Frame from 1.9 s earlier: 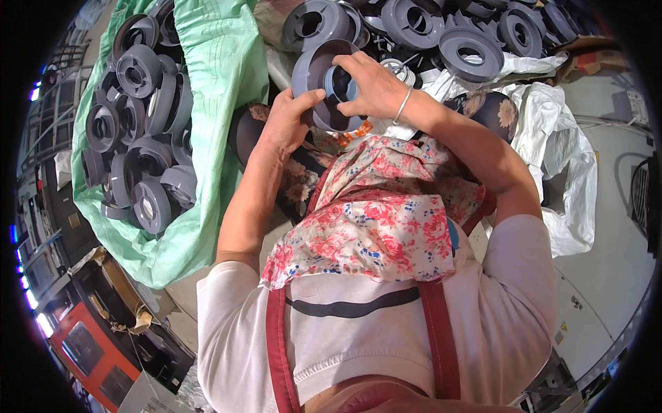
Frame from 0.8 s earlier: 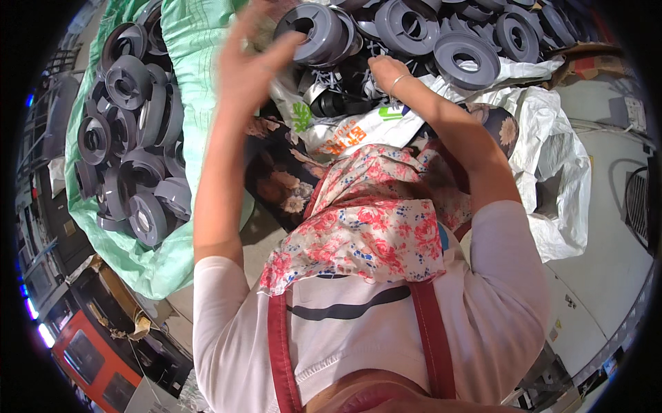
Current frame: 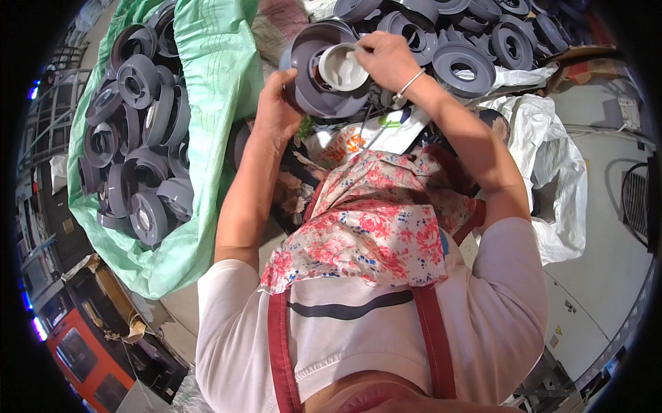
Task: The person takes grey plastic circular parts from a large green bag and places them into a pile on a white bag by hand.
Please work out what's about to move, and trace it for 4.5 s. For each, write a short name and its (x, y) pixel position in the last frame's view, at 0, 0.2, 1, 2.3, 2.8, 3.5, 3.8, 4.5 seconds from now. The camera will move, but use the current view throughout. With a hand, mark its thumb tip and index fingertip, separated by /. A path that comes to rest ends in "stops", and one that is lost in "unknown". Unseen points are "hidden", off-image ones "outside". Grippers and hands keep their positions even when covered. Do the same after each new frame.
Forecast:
grey plastic ring: (327, 70) (326, 89) (331, 118) (119, 131) stops
white threaded insert: (343, 67) (337, 86) (338, 119) hidden (112, 136) (112, 136) (112, 136) hidden
grey plastic ring: (333, 27) (333, 27) (333, 27) (298, 91) (311, 87) (313, 96) (298, 97) (105, 146)
white threaded insert: hidden hidden hidden (343, 53) (314, 77) (316, 95) (304, 91) (101, 148)
grey plastic ring: hidden hidden hidden (350, 5) (350, 5) (350, 5) (350, 5) (298, 88)
left hand: (291, 69)/(310, 62) (295, 89)/(314, 80) (295, 96)/(316, 97) (283, 88)/(296, 90) (297, 87)/(307, 83) (302, 106)/(310, 97) (299, 111)/(293, 98) (280, 79)/(288, 79)
right hand: (353, 53)/(359, 46) (333, 103)/(346, 66) (360, 132)/(324, 103) (331, 93)/(334, 93) (324, 93)/(316, 55) (320, 102)/(322, 76) (307, 91)/(318, 94) (328, 85)/(327, 71)

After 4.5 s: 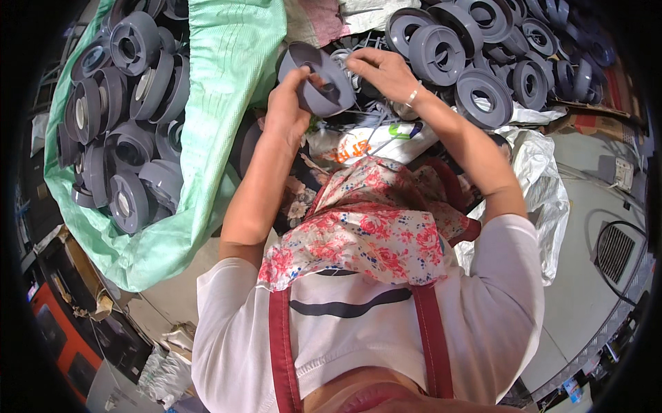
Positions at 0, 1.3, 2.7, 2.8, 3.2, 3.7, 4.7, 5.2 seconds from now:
grey plastic ring: (316, 80) (351, 109) hidden hidden hidden hidden hidden hidden
grey plastic ring: (437, 55) (437, 55) (337, 80) (349, 80) (352, 102) (335, 95) hidden hidden
white threaded insert: hidden hidden (357, 75) (360, 81) (364, 107) (353, 97) hidden hidden
grey plastic ring: (411, 32) (411, 32) (411, 32) (411, 32) (411, 32) (411, 32) (327, 87) (331, 90)
left hand: (302, 68)/(308, 69) (334, 101)/(344, 103) (336, 80)/(337, 74) (339, 84)/(349, 79) (334, 102)/(345, 95) (343, 116)/(340, 99) (318, 75)/(324, 78) (325, 83)/(332, 83)
right hand: (350, 85)/(350, 68) (368, 127)/(352, 98) (373, 94)/(375, 85) (368, 105)/(370, 85) (376, 125)/(351, 86) (350, 94)/(359, 111) (349, 114)/(347, 87) (394, 82)/(398, 64)

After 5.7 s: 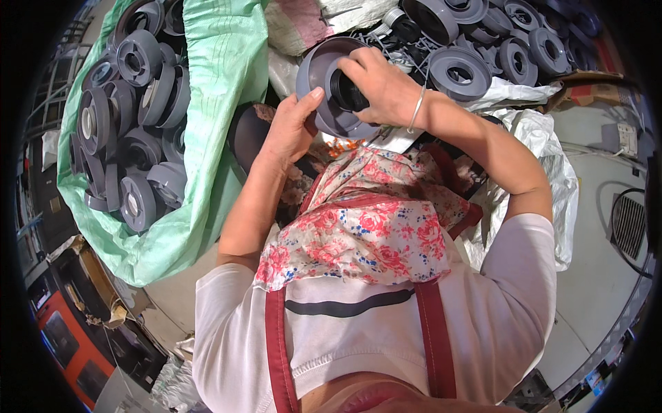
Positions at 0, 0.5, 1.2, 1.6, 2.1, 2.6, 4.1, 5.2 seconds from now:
grey plastic ring: (340, 89) (164, 50) (163, 80) stops
black threaded insert: (350, 89) (184, 45) (164, 78) stops
grey plastic ring: (430, 18) (430, 18) (322, 66) (331, 60) (342, 79) (349, 87) hidden hidden
black threaded insert: hidden hidden (402, 35) (374, 43) (353, 80) (355, 86) hidden hidden
grey plastic ring: (462, 5) (462, 5) (462, 5) (462, 5) (462, 5) (462, 5) (333, 52) (348, 64)
white threaded insert: hidden hidden hidden hidden hidden hidden (392, 28) (361, 72)
left hand: (318, 89)/(333, 85) (212, 70)/(176, 77) (305, 61)/(313, 62) (323, 61)/(329, 58) (322, 83)/(331, 76) (327, 83)/(340, 80) (330, 52)/(331, 57) (338, 60)/(340, 55)
right hand: (361, 107)/(342, 64) (377, 46)/(390, 27) (400, 47)/(409, 42) (383, 36)/(385, 30) (370, 99)/(344, 58) (370, 95)/(342, 77) (393, 26)/(394, 26) (361, 77)/(376, 67)

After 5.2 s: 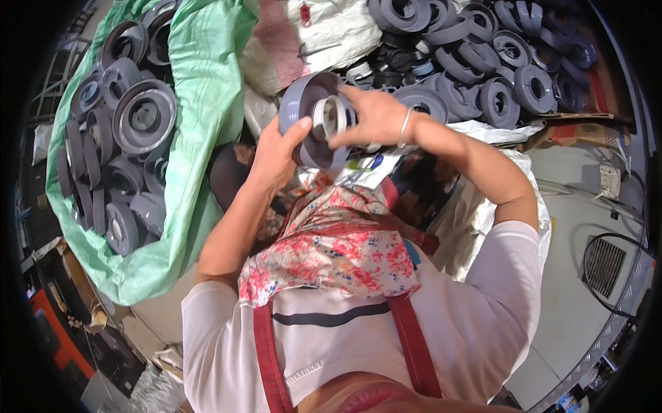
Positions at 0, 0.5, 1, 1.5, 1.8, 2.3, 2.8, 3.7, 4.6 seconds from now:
grey plastic ring: (316, 120) (302, 106) (304, 116) (304, 122) (234, 93) (80, 78) hidden hidden hidden
white threaded insert: (333, 119) (318, 105) (318, 116) (314, 119) (247, 88) hidden hidden hidden hidden
grey plastic ring: (403, 9) (403, 9) (403, 9) (403, 9) (403, 9) (407, 21) (284, 93) (325, 94) (101, 145)
grey plastic ring: hidden hidden hidden hidden hidden (436, 15) (355, 104) (347, 139) (347, 139)
left hand: (307, 114)/(312, 103) (297, 110)/(298, 96) (298, 117)/(297, 112) (286, 117)/(298, 111) (229, 116)/(211, 100) (273, 99)/(260, 77) (299, 101)/(294, 99) (317, 100)/(321, 90) (140, 93)/(105, 85)
right hand: (331, 127)/(349, 111) (320, 106)/(326, 97) (326, 130)/(315, 98) (320, 135)/(308, 96) (336, 102)/(350, 59) (385, 47)/(396, 32) (355, 96)/(360, 89) (338, 114)/(338, 65) (409, 27)/(411, 21)

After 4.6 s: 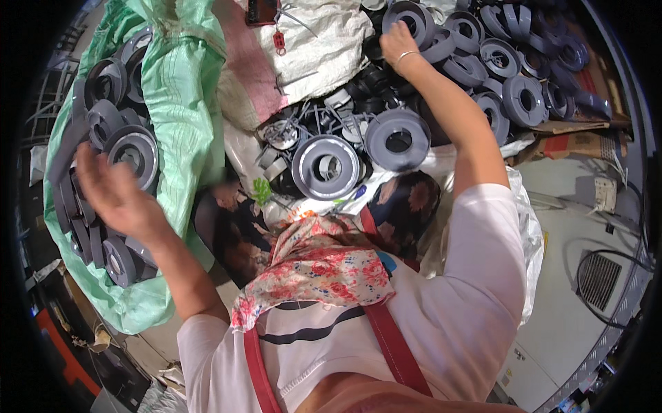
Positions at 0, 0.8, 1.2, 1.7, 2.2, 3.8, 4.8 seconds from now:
grey plastic ring: (408, 27) (267, 138) (251, 133) (276, 161) (270, 175) (267, 170) (64, 155)
white threaded insert: hidden (400, 64) (362, 71) (281, 169) (276, 183) (268, 186) hidden
grey plastic ring: (437, 45) (320, 121) (313, 124) (313, 124) (313, 124) (313, 124) (272, 139)
left hand: (113, 167)/(81, 158) (277, 141)/(273, 137) (259, 142)/(255, 132) (260, 157)/(274, 143) (264, 173)/(268, 153) (260, 187)/(261, 165) (252, 139)/(261, 137)
right hand: (386, 45)/(388, 39) (318, 123)/(322, 111) (372, 77)/(372, 74) (310, 165)/(275, 130) (278, 172)/(303, 155) (274, 162)/(310, 185) (347, 83)/(358, 78)

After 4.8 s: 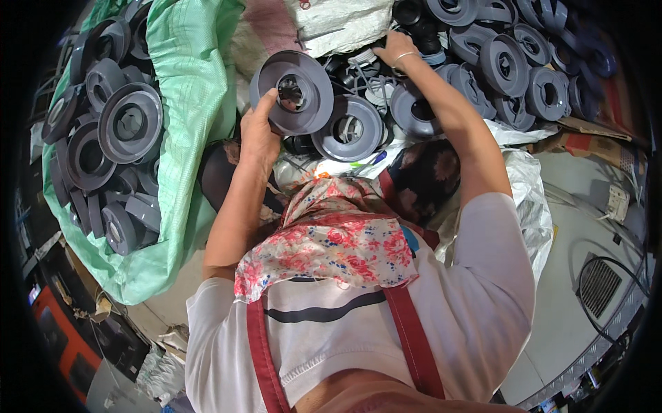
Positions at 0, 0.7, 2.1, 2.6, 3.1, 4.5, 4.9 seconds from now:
grey plastic ring: (346, 128) (346, 128) (352, 122) (299, 107) (318, 106) (135, 184) (135, 184)
grey plastic ring: (292, 93) (311, 99) (69, 106) stops
black threaded insert: hidden hidden hidden (391, 63) (326, 104) hidden hidden
grey plastic ring: (453, 5) (453, 5) (453, 5) (453, 5) (453, 5) (437, 13) (321, 88)
left hand: (272, 91)/(280, 90) (285, 114)/(299, 103) (154, 93)/(140, 71) (280, 109)/(289, 105) (300, 121)/(310, 107) (301, 97)/(285, 66) (309, 93)/(314, 93)
right hand: (375, 44)/(387, 41) (327, 126)/(308, 71) (353, 112)/(364, 96) (392, 76)/(398, 69) (332, 124)/(322, 76) (412, 35)/(427, 19) (362, 42)/(369, 23)

